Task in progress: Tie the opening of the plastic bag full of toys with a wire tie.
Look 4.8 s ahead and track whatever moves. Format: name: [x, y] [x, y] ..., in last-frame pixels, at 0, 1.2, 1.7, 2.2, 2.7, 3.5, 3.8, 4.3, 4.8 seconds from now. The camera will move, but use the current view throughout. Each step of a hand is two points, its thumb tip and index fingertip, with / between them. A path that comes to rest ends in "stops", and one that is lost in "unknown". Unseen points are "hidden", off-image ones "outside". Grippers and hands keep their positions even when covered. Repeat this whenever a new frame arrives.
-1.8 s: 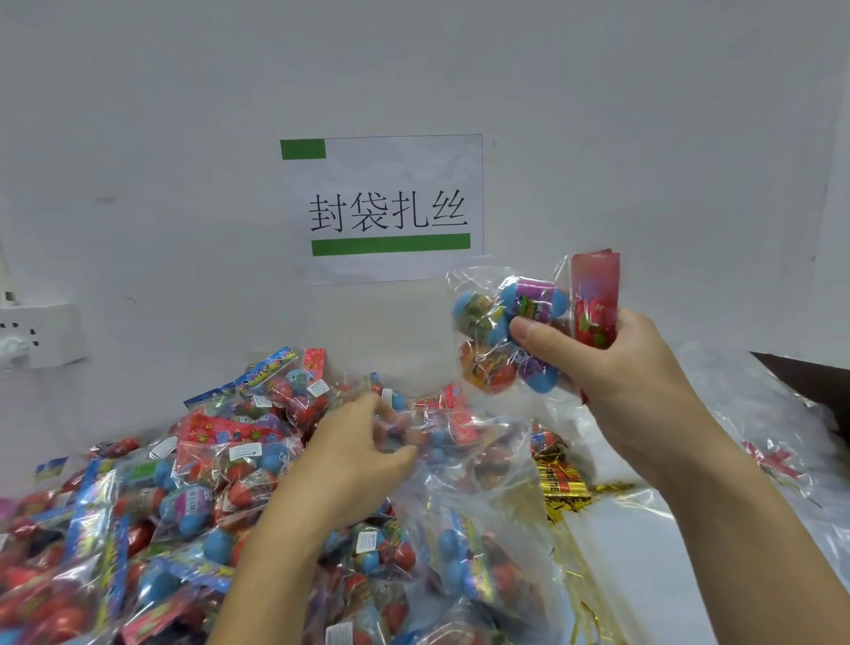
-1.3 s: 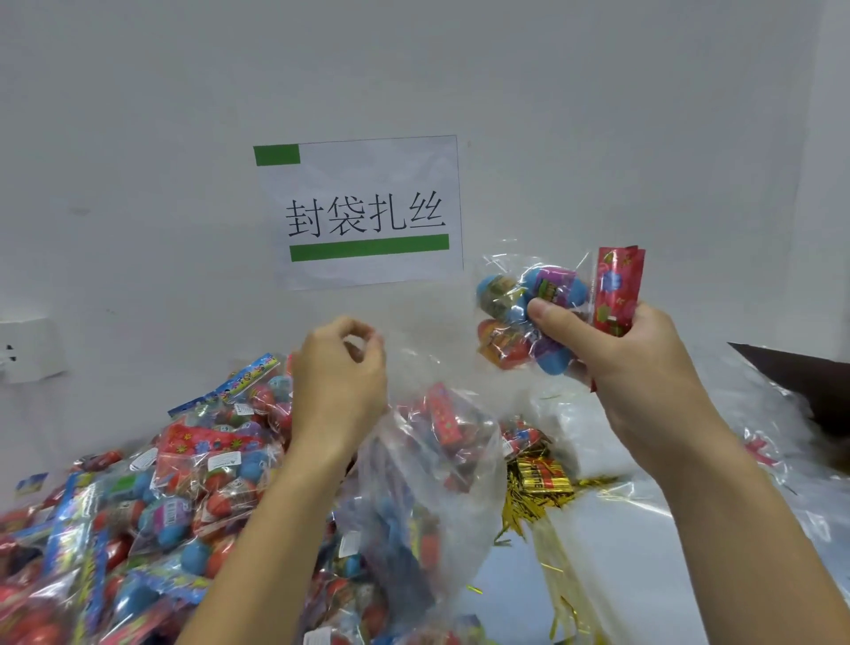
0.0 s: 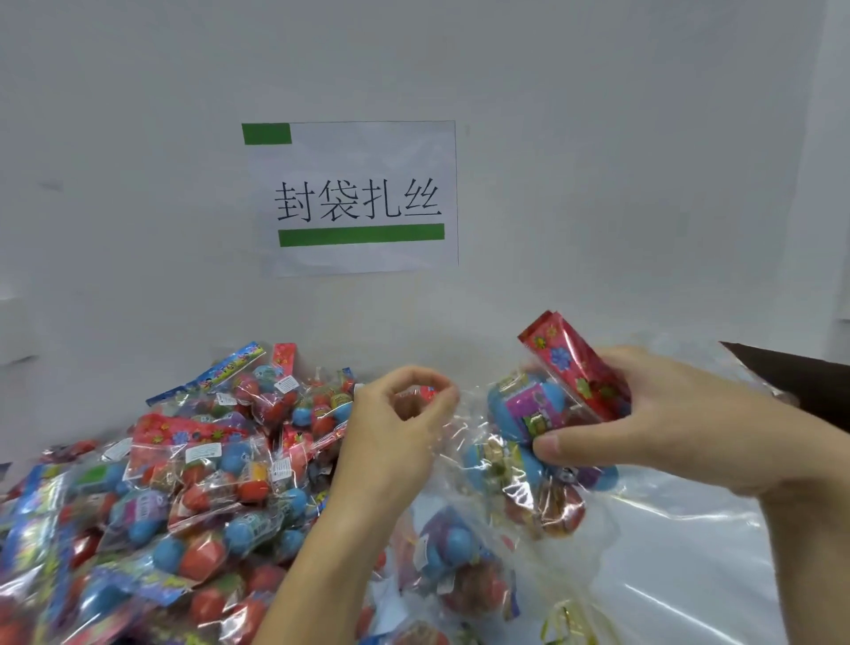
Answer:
toy egg packet with red header: [547, 426] [457, 447] [445, 448] [430, 478] [433, 494] hidden hidden [450, 494] [436, 501]
clear plastic bag of toys: [458, 532] [435, 531] [412, 534] [419, 537] [431, 532] [440, 533] [444, 524] [448, 515] [440, 514]
left hand: [461, 383]/[462, 385] [446, 368]/[456, 384] [441, 383]/[449, 399] [444, 378]/[453, 392] [448, 391]/[456, 406] [496, 425]/[492, 437] [465, 378]/[474, 386] [434, 468]/[444, 459] [418, 445]/[421, 459]
right hand: [537, 463]/[519, 396] [434, 442]/[470, 449] [421, 432]/[430, 453] [426, 444]/[451, 458] [456, 446]/[474, 465] unknown

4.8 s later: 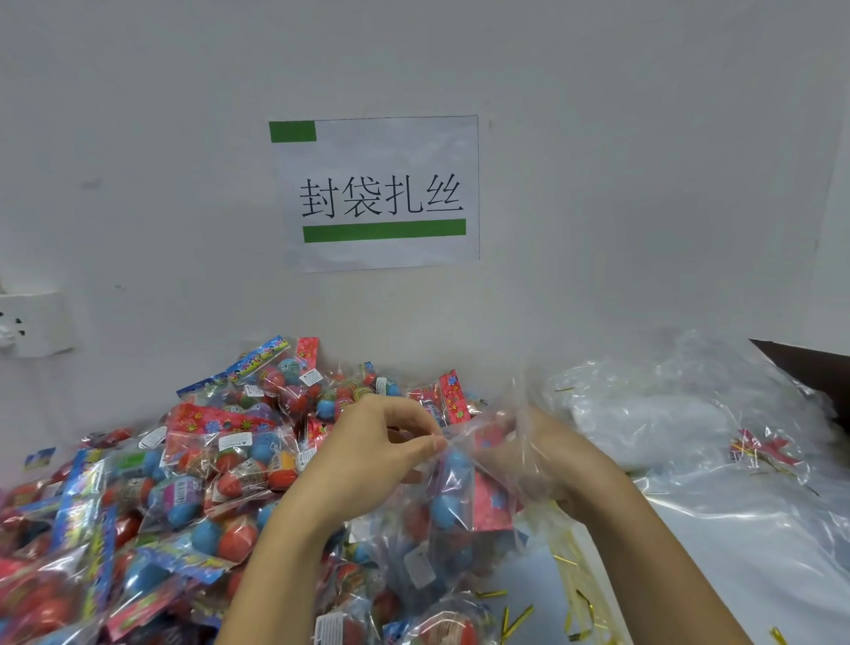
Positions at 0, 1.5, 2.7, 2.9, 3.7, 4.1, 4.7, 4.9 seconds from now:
toy egg packet with red header: [461, 492] [437, 512] [455, 461] [455, 459] [473, 506] [461, 499] [444, 489] [431, 483]
clear plastic bag of toys: [465, 505] [454, 512] [468, 484] [468, 483] [477, 497] [478, 507] [453, 489] [451, 477]
left hand: [443, 437]/[447, 450] [417, 448]/[431, 450] [412, 503]/[409, 512] [411, 502]/[409, 522] [508, 459]/[507, 427] [519, 463]/[524, 451] [454, 400]/[459, 409] [421, 377]/[425, 383]
right hand: [460, 443]/[510, 461] [437, 503]/[441, 489] [474, 463]/[463, 452] [477, 461]/[466, 451] [442, 467]/[430, 468] [458, 470]/[456, 473] [487, 427]/[498, 469] [509, 380]/[490, 379]

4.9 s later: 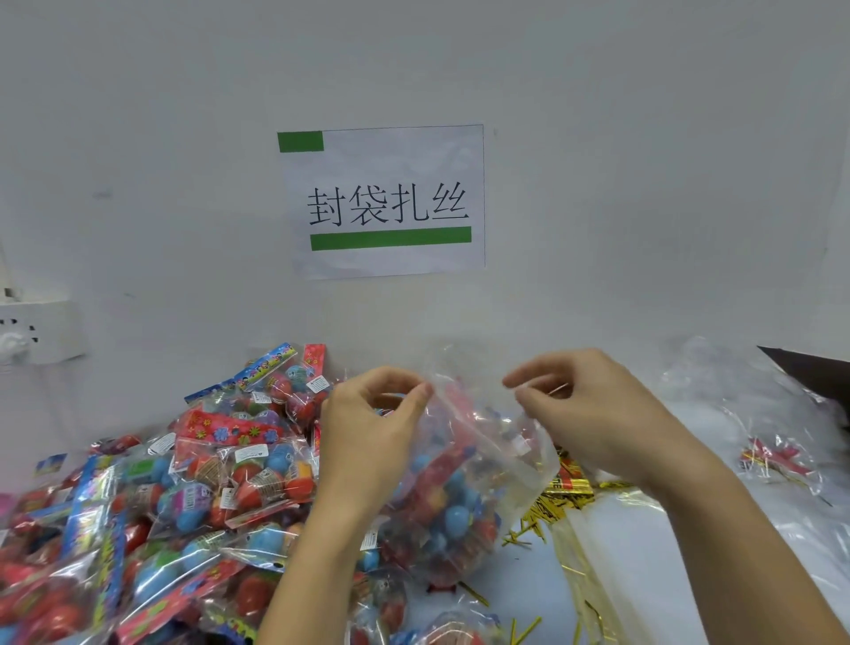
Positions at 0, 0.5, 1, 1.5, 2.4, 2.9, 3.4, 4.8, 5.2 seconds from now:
toy egg packet with red header: [438, 492] [433, 491] [476, 503] [472, 511] [470, 522] [471, 531] [457, 537] [464, 544] [469, 535]
clear plastic bag of toys: [458, 485] [455, 482] [485, 490] [485, 493] [488, 509] [484, 521] [477, 537] [477, 535] [485, 524]
left hand: [428, 385]/[432, 391] [401, 378]/[407, 381] [409, 395]/[412, 399] [420, 388]/[416, 400] [444, 402]/[462, 390] [428, 382]/[441, 374] [432, 402]/[457, 394] [414, 395]/[441, 383] [415, 394]/[439, 383]
right hand: [516, 388]/[497, 387] [517, 521]/[482, 434] [548, 395]/[545, 402] [550, 394]/[547, 400] [502, 390]/[498, 424] [482, 449]/[461, 474] [423, 497]/[427, 513] [452, 468]/[469, 489] [491, 444]/[495, 474]

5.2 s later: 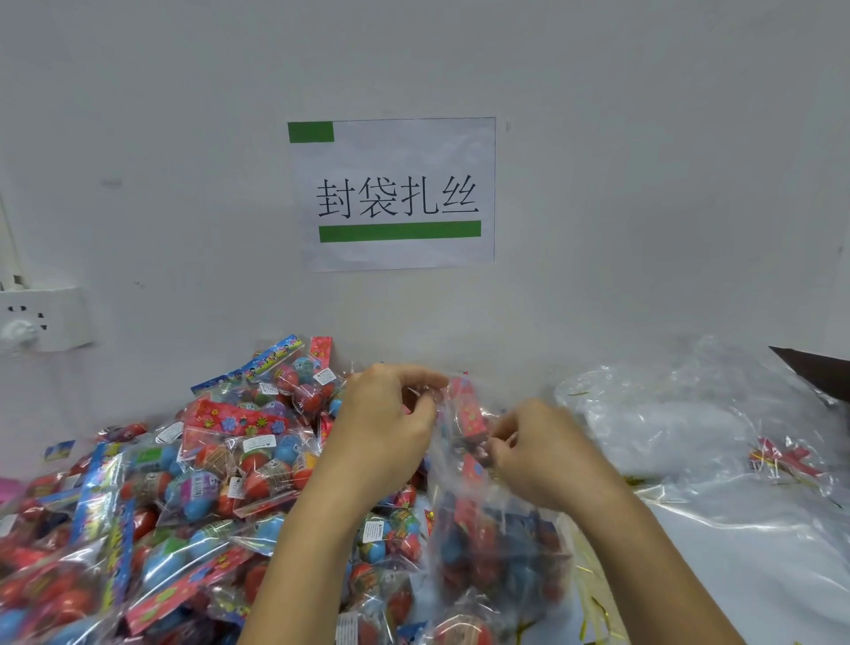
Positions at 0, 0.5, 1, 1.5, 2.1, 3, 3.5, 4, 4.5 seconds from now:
toy egg packet with red header: [478, 529] [484, 530] [479, 534] [484, 531] [487, 534] [472, 536] [500, 536] [478, 515] [481, 511]
clear plastic bag of toys: [494, 519] [500, 515] [495, 521] [506, 515] [506, 525] [493, 533] [505, 512] [494, 498] [493, 490]
left hand: [425, 387]/[449, 376] [451, 387]/[478, 385] [449, 389]/[475, 382] [453, 388]/[478, 380] [469, 401]/[493, 391] [434, 396]/[454, 380] [422, 378]/[439, 366] [409, 397]/[430, 352] [405, 370]/[414, 351]
right hand: [499, 439]/[504, 469] [489, 465]/[530, 468] [509, 464]/[516, 452] [548, 438]/[572, 434] [559, 471]/[560, 462] [490, 497]/[474, 464] [498, 414]/[496, 429] [514, 375]/[498, 376] [527, 383]/[523, 389]

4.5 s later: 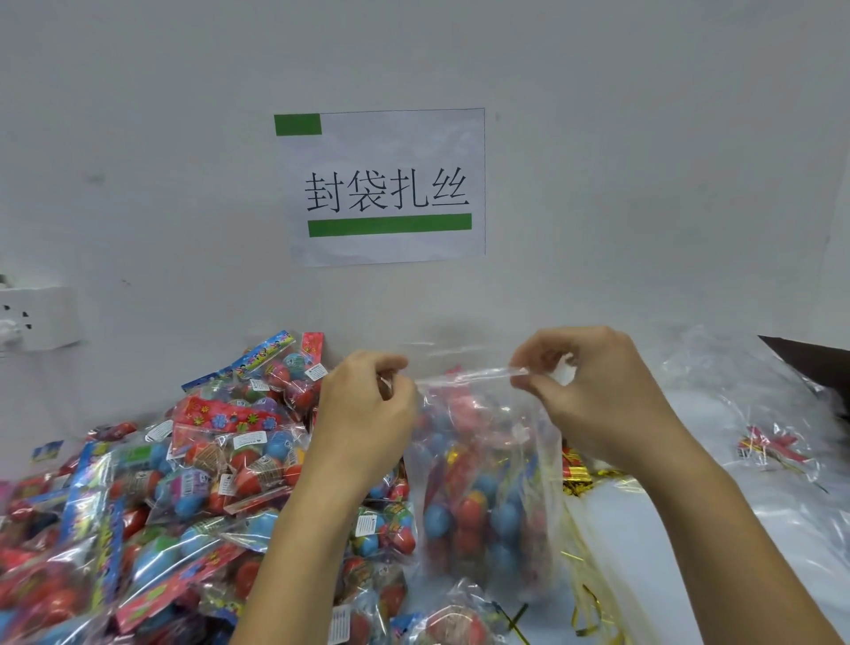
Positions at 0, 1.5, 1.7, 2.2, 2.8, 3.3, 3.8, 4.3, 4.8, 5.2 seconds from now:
toy egg packet with red header: [471, 503] [436, 476] [444, 481] hidden hidden hidden hidden hidden hidden hidden
clear plastic bag of toys: [483, 481] [446, 449] [458, 454] [460, 483] [469, 492] [480, 491] [477, 485] [508, 441] stops
left hand: [395, 364]/[404, 344] [432, 371]/[425, 382] [436, 366]/[430, 373] [469, 363]/[458, 370] [491, 394]/[477, 374] [496, 378]/[473, 351] [479, 360]/[446, 336] [509, 444]/[488, 383] [566, 496]/[501, 359] [554, 467]/[511, 378]
right hand: [517, 375]/[512, 380] [482, 457]/[474, 385] [457, 461]/[444, 386] [421, 451]/[413, 418] [424, 457]/[413, 416] [441, 393]/[450, 433] [467, 378]/[465, 430] [540, 344]/[530, 368] [534, 340]/[504, 370] [510, 346]/[484, 382]

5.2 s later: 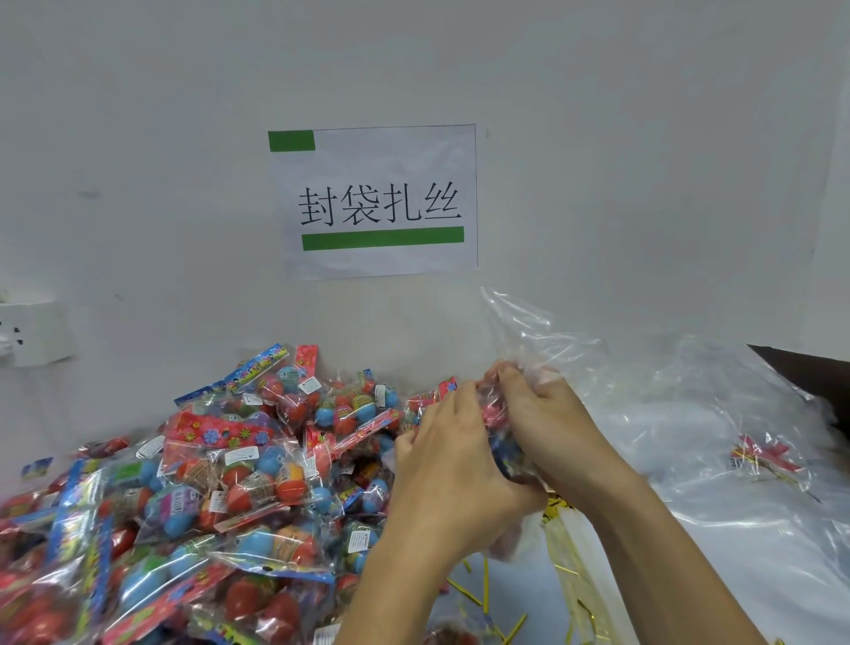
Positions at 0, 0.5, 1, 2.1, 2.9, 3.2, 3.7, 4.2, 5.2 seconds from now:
clear plastic bag of toys: [505, 452] [476, 457] [481, 454] [487, 475] [490, 486] [494, 478] [492, 516] [496, 499] [491, 511]
left hand: [544, 481]/[502, 391] [502, 464]/[463, 376] [511, 451]/[489, 407] [468, 411]/[484, 412] [489, 388]/[491, 434] [463, 376]/[499, 403] [468, 413]/[492, 408] [473, 394]/[499, 422] [472, 410]/[502, 417]
right hand: [500, 359]/[476, 395] [471, 374]/[442, 390] [474, 377]/[447, 379] [472, 374]/[454, 406] [481, 362]/[454, 397] [463, 402]/[444, 385] [468, 428]/[473, 419] [464, 379]/[457, 400] [485, 410]/[474, 415]

